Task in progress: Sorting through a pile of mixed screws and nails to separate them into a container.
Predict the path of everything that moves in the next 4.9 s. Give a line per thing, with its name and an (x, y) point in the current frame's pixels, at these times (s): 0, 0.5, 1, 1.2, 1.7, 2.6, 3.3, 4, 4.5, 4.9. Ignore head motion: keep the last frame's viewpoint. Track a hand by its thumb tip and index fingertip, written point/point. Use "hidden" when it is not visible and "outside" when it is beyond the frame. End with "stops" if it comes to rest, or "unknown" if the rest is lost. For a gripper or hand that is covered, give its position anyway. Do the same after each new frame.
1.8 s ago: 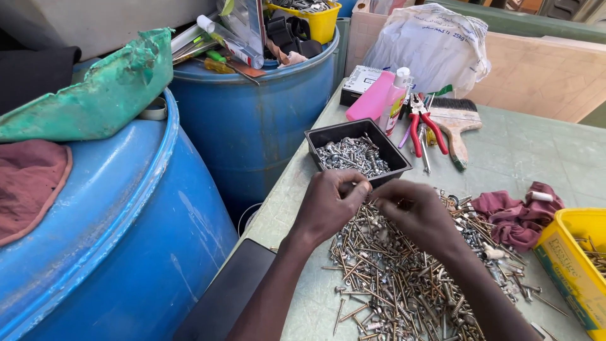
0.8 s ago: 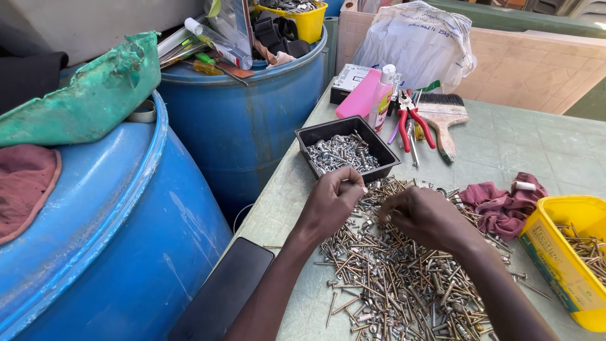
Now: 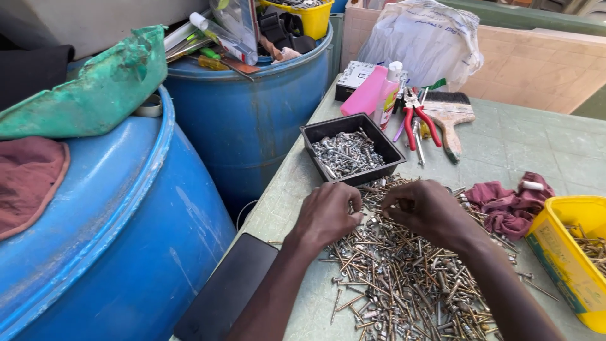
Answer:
handful of small silver screws: hidden (397, 198) hidden hidden hidden (391, 183) hidden hidden hidden hidden
left hand: (358, 216)/(360, 217) (367, 189)/(370, 188) (336, 167)/(344, 163) (320, 164)/(333, 163) (327, 159)/(339, 171) (347, 196)/(353, 204) (365, 202)/(366, 202) (369, 208)/(379, 197) (365, 185)/(368, 185) (362, 183)/(365, 186)
right hand: (391, 216)/(374, 210) (400, 195)/(390, 194) (386, 210)/(369, 198) (386, 206)/(373, 205) (348, 197)/(337, 195) (381, 166)/(374, 176) (394, 197)/(393, 205) (399, 212)/(402, 216) (390, 182)/(389, 192) (379, 201)/(369, 196)

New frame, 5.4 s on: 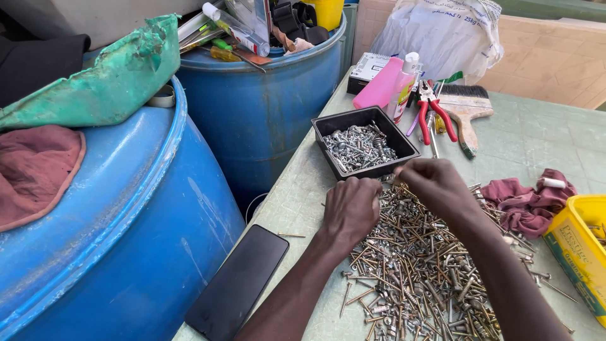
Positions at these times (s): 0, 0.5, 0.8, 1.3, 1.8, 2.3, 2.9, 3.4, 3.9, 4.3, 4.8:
handful of small silver screws: hidden hidden hidden hidden hidden hidden (412, 186) (393, 212) (379, 128) hidden hidden
left hand: (375, 198)/(380, 204) (373, 204)/(383, 211) (373, 196)/(382, 198) (368, 188)/(378, 179) (370, 188)/(380, 189) (373, 190)/(384, 192) (352, 156)/(376, 154) (398, 169)/(426, 140) (347, 155)/(359, 125) (375, 161)/(390, 148) (393, 221)/(389, 221)
right hand: (400, 174)/(393, 186) (391, 199)/(379, 193) (392, 183)/(382, 183) (391, 193)/(381, 185) (389, 195)/(378, 187) (391, 189)/(380, 182) (414, 163)/(405, 175) (396, 160)/(386, 178) (393, 86)/(367, 105) (390, 123)/(379, 124) (443, 252)/(417, 222)

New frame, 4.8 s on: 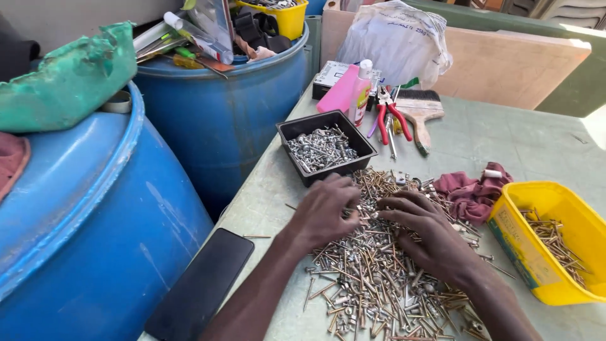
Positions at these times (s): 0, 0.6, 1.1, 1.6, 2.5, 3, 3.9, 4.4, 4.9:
left hand: (353, 213)/(349, 213) (359, 216)/(368, 212) (367, 224)/(371, 227) (373, 237)/(381, 241) (378, 211)/(385, 213) (366, 233)/(377, 234) (366, 203)/(379, 204) (375, 193)/(375, 203) (368, 212)/(376, 208)
right hand: (398, 238)/(374, 212) (394, 244)/(403, 240) (385, 251)/(395, 252) (399, 234)/(396, 232) (384, 242)/(384, 241) (427, 214)/(411, 203) (430, 206)/(420, 200) (387, 221)/(377, 216) (424, 196)/(418, 190)

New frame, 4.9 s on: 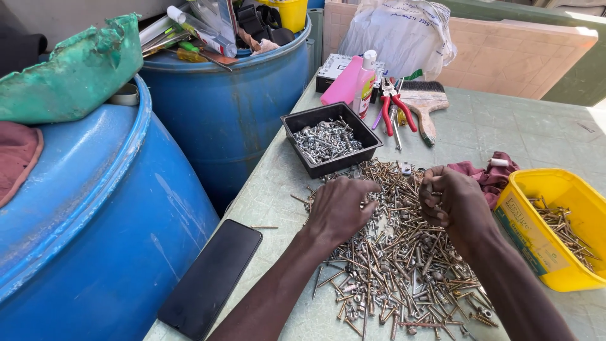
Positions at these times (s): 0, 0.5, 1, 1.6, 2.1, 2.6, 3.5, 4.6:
handful of small silver screws: (436, 194) (428, 187) (421, 179) hidden hidden hidden hidden hidden
left hand: (372, 201)/(380, 197) (359, 202)/(357, 210) (365, 198)/(364, 207) (373, 197)/(370, 203) (365, 201)/(371, 208) (367, 195)/(373, 198) (373, 177)/(377, 178) (373, 186)/(378, 192)
right hand: (428, 185)/(422, 179) (382, 205)/(370, 198) (422, 169)/(408, 169) (391, 192)/(384, 189) (408, 190)/(393, 184) (391, 183)/(389, 183) (395, 208)/(384, 206) (391, 212)/(379, 211)

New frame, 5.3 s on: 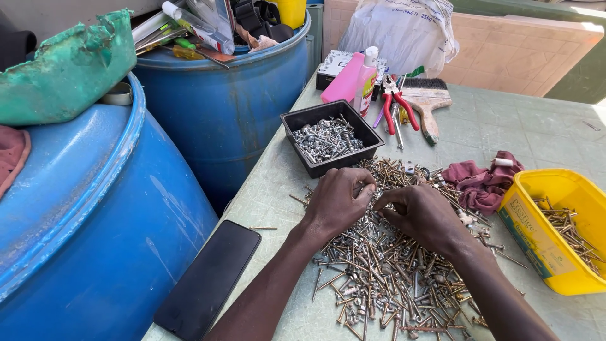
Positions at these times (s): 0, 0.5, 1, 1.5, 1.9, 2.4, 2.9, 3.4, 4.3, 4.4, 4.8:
left hand: (369, 186)/(380, 190) (370, 190)/(378, 192) (380, 201)/(381, 212) (384, 190)/(388, 192) (382, 172)/(377, 185) (356, 170)/(360, 173) (380, 169)/(378, 187) (362, 216)/(366, 218) (371, 179)/(371, 183) (368, 176)/(368, 181) (345, 164)/(349, 171)
right hand: (385, 215)/(372, 213) (399, 186)/(392, 184) (398, 183)/(399, 193) (395, 206)/(393, 207) (397, 201)/(398, 207) (406, 178)/(413, 205) (385, 234)/(406, 234) (403, 185)/(400, 198) (393, 192)/(389, 188) (406, 177)/(401, 172) (389, 191)/(388, 196)

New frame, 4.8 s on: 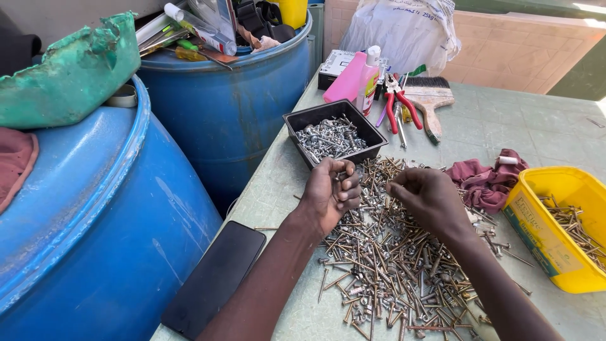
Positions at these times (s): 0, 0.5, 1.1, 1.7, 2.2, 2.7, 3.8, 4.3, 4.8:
handful of small silver screws: hidden (428, 184) (425, 188) (422, 193) (420, 195) (418, 198) hidden hidden (350, 106)
left hand: (346, 163)/(350, 170) (371, 206)/(381, 207) (374, 187)/(377, 188) (364, 176)/(368, 172) (369, 180)/(372, 177) (337, 160)/(345, 169) (447, 248)/(450, 201) (448, 264)/(465, 197) (383, 197)/(381, 202)
right hand: (391, 190)/(390, 195) (421, 164)/(411, 166) (396, 221)/(389, 217) (422, 182)/(406, 183) (394, 230)/(388, 228) (413, 162)/(402, 189) (369, 155)/(361, 176) (395, 140)/(395, 160) (363, 82)/(350, 82)

